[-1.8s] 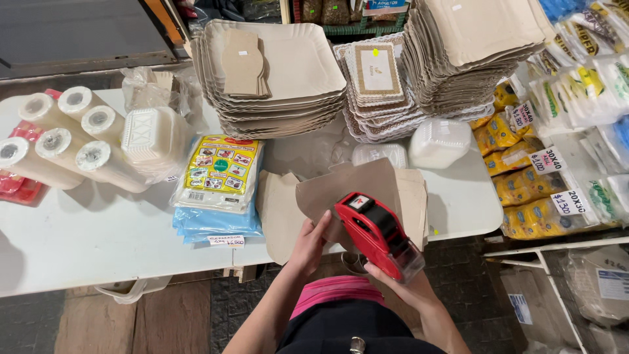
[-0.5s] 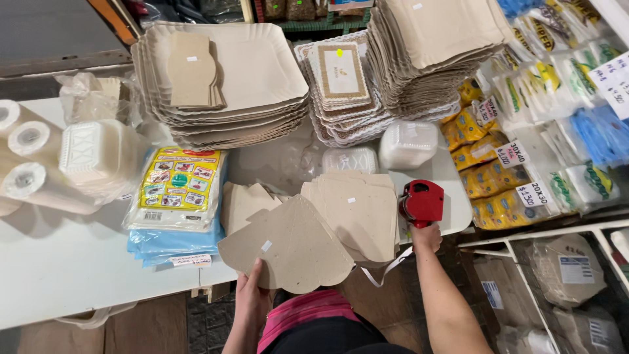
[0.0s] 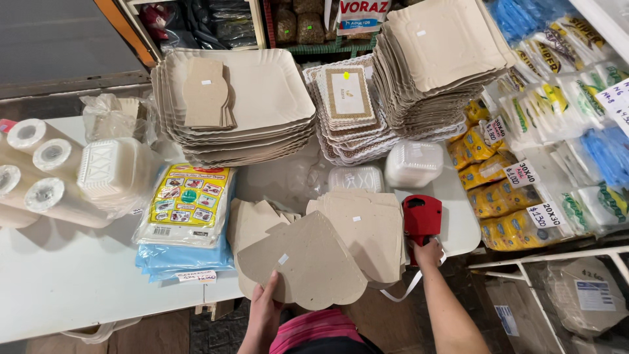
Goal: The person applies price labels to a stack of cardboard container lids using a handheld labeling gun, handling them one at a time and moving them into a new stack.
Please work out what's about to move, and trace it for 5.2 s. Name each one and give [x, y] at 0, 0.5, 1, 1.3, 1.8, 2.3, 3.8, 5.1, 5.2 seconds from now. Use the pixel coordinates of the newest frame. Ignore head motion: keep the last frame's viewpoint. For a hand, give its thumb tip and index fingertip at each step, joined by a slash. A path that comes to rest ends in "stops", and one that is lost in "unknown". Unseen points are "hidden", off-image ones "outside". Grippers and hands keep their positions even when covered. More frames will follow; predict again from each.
flat scalloped cardboard lid: [303, 261] [317, 255] [356, 241] [349, 239] [352, 249] [391, 249] stops
flat scalloped cardboard lid: [254, 221] [254, 221] [254, 221] [254, 221] [254, 221] [254, 221] [239, 246] [312, 264] [315, 260]
left hand: [274, 273]/[277, 271] [289, 262]/[289, 265] [197, 341]/[206, 329] [267, 290]/[261, 269] [277, 282]/[275, 264] [276, 280]/[275, 247] [262, 259]/[252, 249] [298, 252]/[299, 254] [303, 253]/[304, 254]
right hand: [411, 239]/[427, 238] [369, 262]/[377, 239] [408, 267]/[420, 254] [392, 251]/[405, 237] [392, 277]/[410, 260] [356, 271]/[363, 251] [248, 255]/[255, 221] [360, 256]/[357, 250] [364, 256]/[364, 255]

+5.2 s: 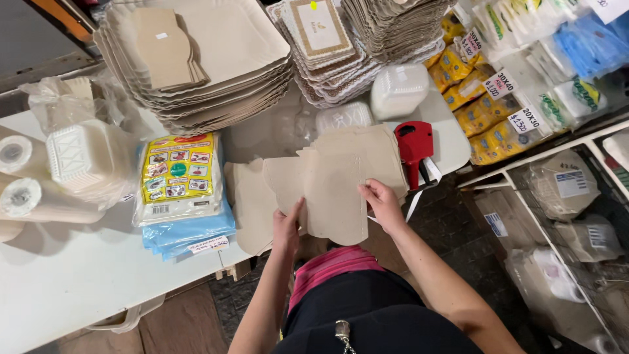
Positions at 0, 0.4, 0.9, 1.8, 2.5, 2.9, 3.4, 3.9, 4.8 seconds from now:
red price labeling gun: [414, 144] [414, 144] [415, 144] [447, 191] [369, 196] [385, 219] [441, 156] [422, 145] [425, 145]
flat scalloped cardboard lid: [318, 197] [323, 191] [308, 189] [328, 173] [343, 164] [337, 171] [316, 193] [294, 211] [367, 170]
left hand: [304, 196]/[305, 198] [315, 193]/[313, 194] [297, 197]/[299, 204] [310, 183]/[310, 186] [330, 188]/[333, 186] [322, 186]/[326, 186] [296, 208]/[293, 214] [277, 231]/[276, 230] [299, 239]/[292, 224]
right hand: [362, 188]/[361, 188] [364, 179]/[371, 184] [404, 168]/[426, 164] [427, 231]/[422, 208] [357, 236]/[361, 212] [384, 258]/[383, 246] [427, 178]/[441, 175] [407, 166]/[425, 167] [395, 170]/[404, 149]

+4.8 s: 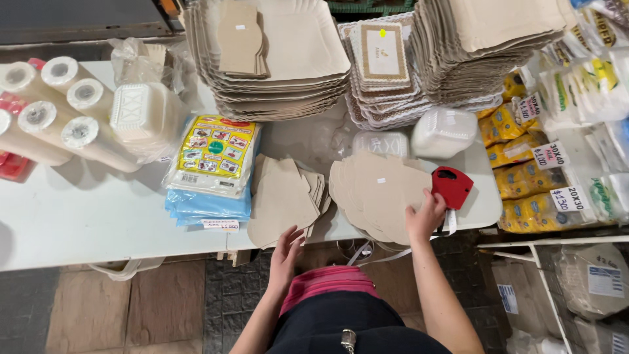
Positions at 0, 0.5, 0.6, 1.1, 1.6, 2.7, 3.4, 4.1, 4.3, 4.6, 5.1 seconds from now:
red price labeling gun: [451, 187] [451, 187] [451, 187] [451, 187] [451, 187] [451, 187] [451, 190] [495, 213] [492, 244] [439, 239] [399, 237]
flat scalloped cardboard lid: [384, 197] [429, 193] stops
flat scalloped cardboard lid: [280, 202] [280, 202] [280, 202] [282, 188] [290, 209] [370, 183] [351, 205] [346, 199] [350, 198] [361, 198] [382, 191]
flat scalloped cardboard lid: hidden hidden hidden hidden [256, 205] [275, 201] [296, 206] stops
left hand: [299, 241]/[297, 225] [286, 242]/[285, 220] [285, 241]/[284, 218] [273, 227]/[275, 213] [295, 230]/[288, 227] [297, 229]/[298, 209] [319, 202]/[321, 203] [315, 195]/[318, 193] [328, 195]/[333, 191] [342, 197]/[347, 194] [350, 201]/[363, 198]
right hand: [412, 205]/[426, 187] [362, 219]/[365, 204] [360, 225]/[359, 211] [329, 238]/[327, 228] [286, 224]/[301, 212] [398, 206]/[397, 197] [438, 214]/[456, 211] [462, 251]/[464, 228] [449, 278]/[443, 257] [407, 261]/[406, 272] [387, 267]/[385, 251]

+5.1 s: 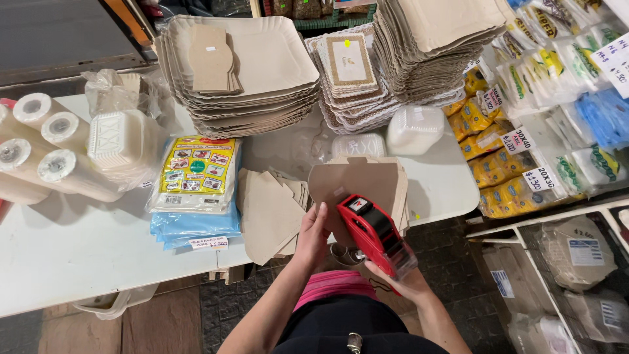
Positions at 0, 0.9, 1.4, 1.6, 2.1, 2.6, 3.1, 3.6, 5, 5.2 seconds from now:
red price labeling gun: [375, 234] [432, 182] [424, 184] stops
flat scalloped cardboard lid: [352, 192] [301, 200] [272, 204] [294, 209] [370, 198] [363, 196] stops
flat scalloped cardboard lid: [269, 215] [269, 215] [269, 215] [269, 215] [269, 215] [269, 215] [269, 215] [280, 204] stops
left hand: [323, 205]/[336, 200] [264, 211]/[273, 207] [235, 220]/[241, 215] [263, 217]/[268, 215] [273, 231]/[261, 220] [269, 251]/[259, 237] [263, 249]/[245, 245] [292, 238]/[293, 234] [314, 233]/[300, 212] [313, 233]/[299, 210]
right hand: [366, 265]/[364, 249] [423, 206]/[443, 202] [418, 204]/[439, 203] [414, 191]/[435, 184] [389, 200]/[416, 180] [345, 219]/[329, 194] [309, 237]/[305, 221] [322, 219]/[330, 223] [304, 223]/[305, 214] [302, 228]/[303, 214]

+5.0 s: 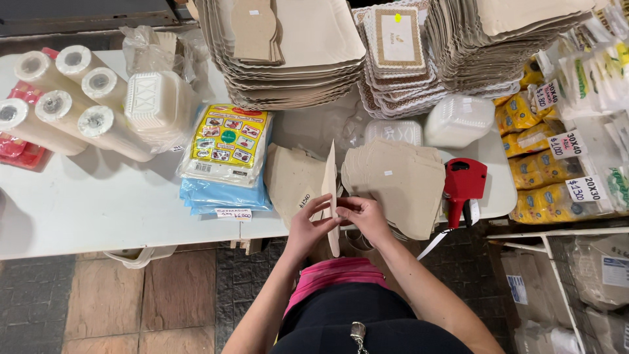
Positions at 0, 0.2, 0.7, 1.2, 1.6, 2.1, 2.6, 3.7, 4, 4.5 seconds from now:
red price labeling gun: [464, 180] [464, 180] [464, 180] [464, 180] [464, 180] [464, 180] [483, 186] [418, 230] [471, 230] [481, 185]
flat scalloped cardboard lid: [331, 195] [329, 195] [332, 199] [389, 171] [364, 169] [360, 166] [355, 161] [390, 177] [389, 175] [340, 202]
flat scalloped cardboard lid: hidden hidden [320, 198] [299, 193] [308, 195] stops
left hand: [343, 221]/[330, 196] [342, 220]/[330, 195] [321, 220]/[321, 189] [290, 209]/[270, 179] [347, 184]/[341, 194] [338, 185]/[329, 191] [335, 182]/[325, 189] [361, 195]/[365, 195] [352, 192]/[352, 193] [307, 220]/[304, 214]
right hand: [333, 208]/[334, 199] [331, 213]/[332, 198] [336, 213]/[334, 200] [419, 192]/[422, 182] [368, 214]/[363, 205] [448, 205]/[476, 206] [462, 214]/[470, 209] [409, 258]/[421, 231] [451, 253]/[469, 239] [467, 202]/[481, 210]

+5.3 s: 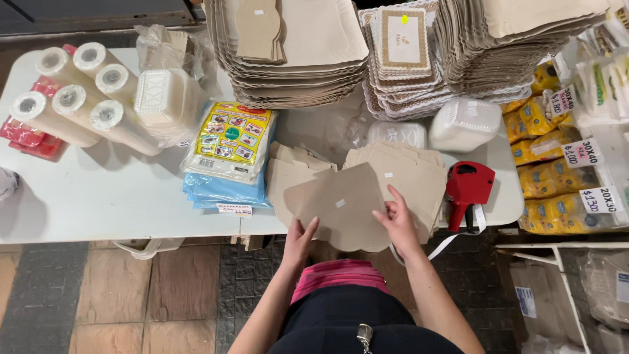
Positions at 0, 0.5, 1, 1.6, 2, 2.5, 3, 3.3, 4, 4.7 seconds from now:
red price labeling gun: [469, 184] [469, 184] [469, 184] [469, 184] [469, 184] [468, 183] [458, 235] [401, 223] [476, 240] [466, 184]
flat scalloped cardboard lid: [340, 206] [406, 189] stops
flat scalloped cardboard lid: [284, 187] [284, 187] [284, 187] [324, 195] [370, 196] [361, 193] [370, 181] [379, 181] [373, 184] [331, 197]
left hand: [318, 217]/[310, 210] [299, 235]/[274, 216] [307, 245]/[303, 213] [333, 227]/[310, 200] [336, 196]/[332, 198] [330, 194]/[326, 193] [343, 188]/[343, 181] [356, 193]/[364, 190] [334, 187]/[339, 192] [297, 207]/[299, 215]
right hand: [377, 213]/[394, 186] [382, 220]/[402, 191] [368, 226]/[378, 190] [358, 220]/[360, 206] [450, 211]/[455, 203] [453, 210]/[474, 210] [427, 256]/[421, 263] [388, 251]/[393, 236] [454, 270]/[449, 267] [451, 206]/[476, 211]

